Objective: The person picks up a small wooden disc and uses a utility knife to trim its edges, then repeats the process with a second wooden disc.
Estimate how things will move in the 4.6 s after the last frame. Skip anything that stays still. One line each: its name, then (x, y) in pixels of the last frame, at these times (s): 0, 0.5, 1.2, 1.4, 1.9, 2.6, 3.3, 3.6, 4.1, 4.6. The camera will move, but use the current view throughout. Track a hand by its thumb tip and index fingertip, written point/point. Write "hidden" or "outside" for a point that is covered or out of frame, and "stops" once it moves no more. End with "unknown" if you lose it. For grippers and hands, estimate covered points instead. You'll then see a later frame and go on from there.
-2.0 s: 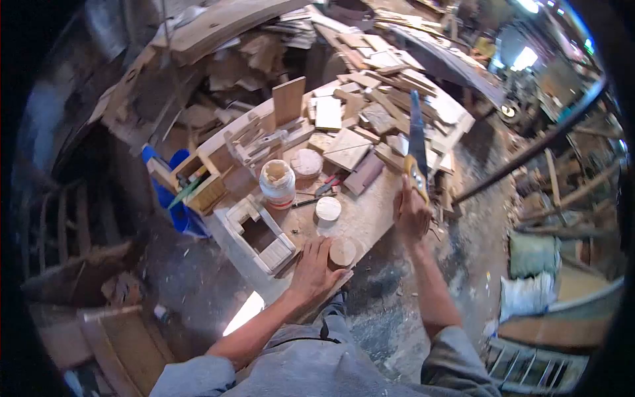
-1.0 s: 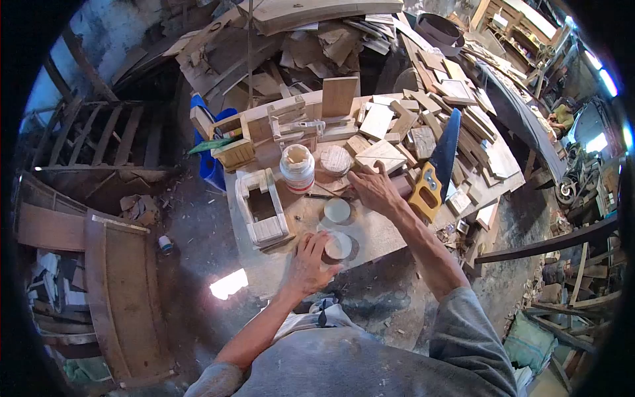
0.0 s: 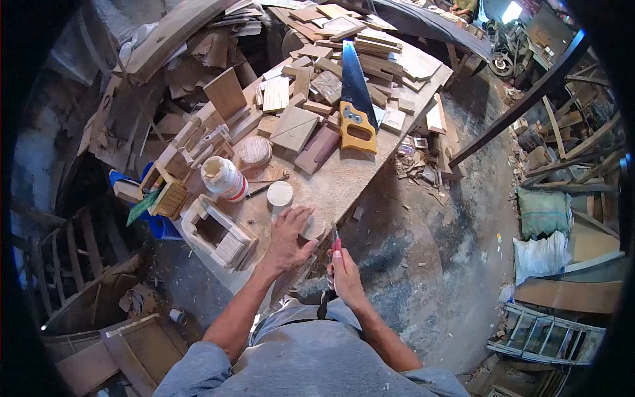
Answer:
red utility knife: (336, 244) (332, 244) (332, 243) (332, 242) (337, 239) (338, 237) (332, 234) (347, 240) (328, 236) (329, 231)
right hand: (335, 253)/(328, 255) (327, 252)/(331, 252) (327, 250)/(329, 253) (326, 250)/(330, 251) (330, 248)/(329, 251) (332, 245)/(332, 248) (330, 243)/(328, 248) (342, 251)/(338, 256) (321, 245)/(325, 247) (321, 241)/(327, 242)

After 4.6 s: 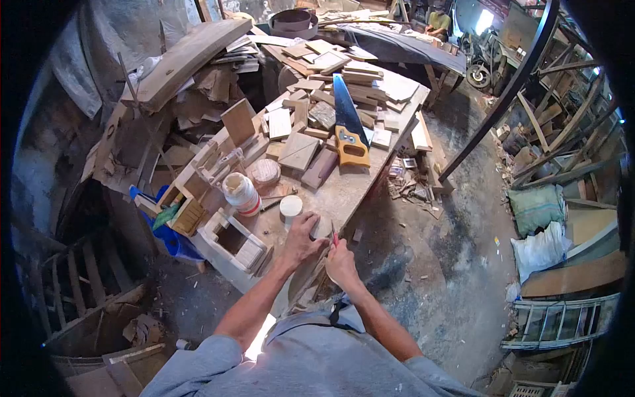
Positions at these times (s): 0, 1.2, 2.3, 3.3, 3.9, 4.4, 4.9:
right hand: (330, 243)/(335, 246) (335, 247)/(339, 249) (332, 252)/(332, 256) (330, 252)/(334, 255) (336, 256)/(336, 259) (330, 255)/(335, 256) (338, 247)/(339, 252)

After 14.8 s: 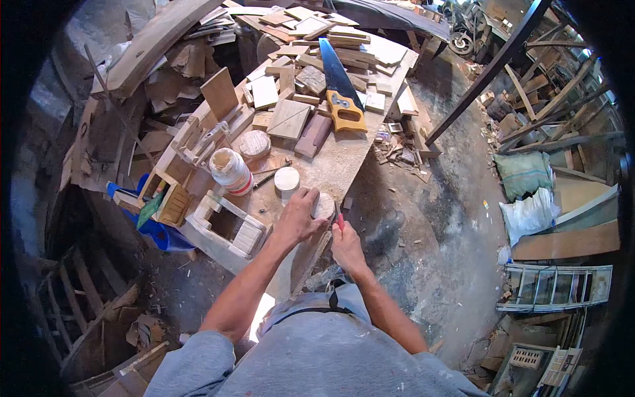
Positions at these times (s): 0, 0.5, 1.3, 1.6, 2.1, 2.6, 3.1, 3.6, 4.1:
left hand: (324, 221)/(316, 193) (327, 223)/(312, 194) (324, 225)/(313, 195) (325, 224)/(311, 197) (325, 225)/(310, 199) (326, 225)/(307, 203) (316, 224)/(314, 194) (323, 227)/(310, 200) (323, 226)/(308, 202)

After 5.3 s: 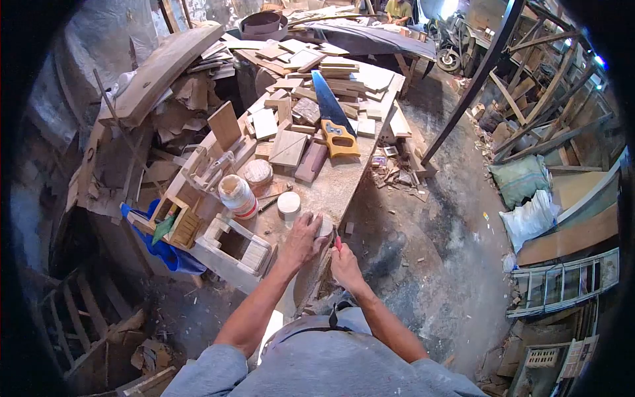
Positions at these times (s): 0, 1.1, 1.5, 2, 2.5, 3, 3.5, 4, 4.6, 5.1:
red utility knife: (337, 240) (350, 243) (339, 238) (339, 237) (340, 240) (341, 234) stops
left hand: (323, 240)/(319, 216) (326, 242)/(318, 220) (325, 242)/(318, 218) (327, 242)/(316, 219) (326, 240)/(315, 223) (325, 241)/(313, 228) (327, 241)/(320, 218) (325, 240)/(321, 214) stops

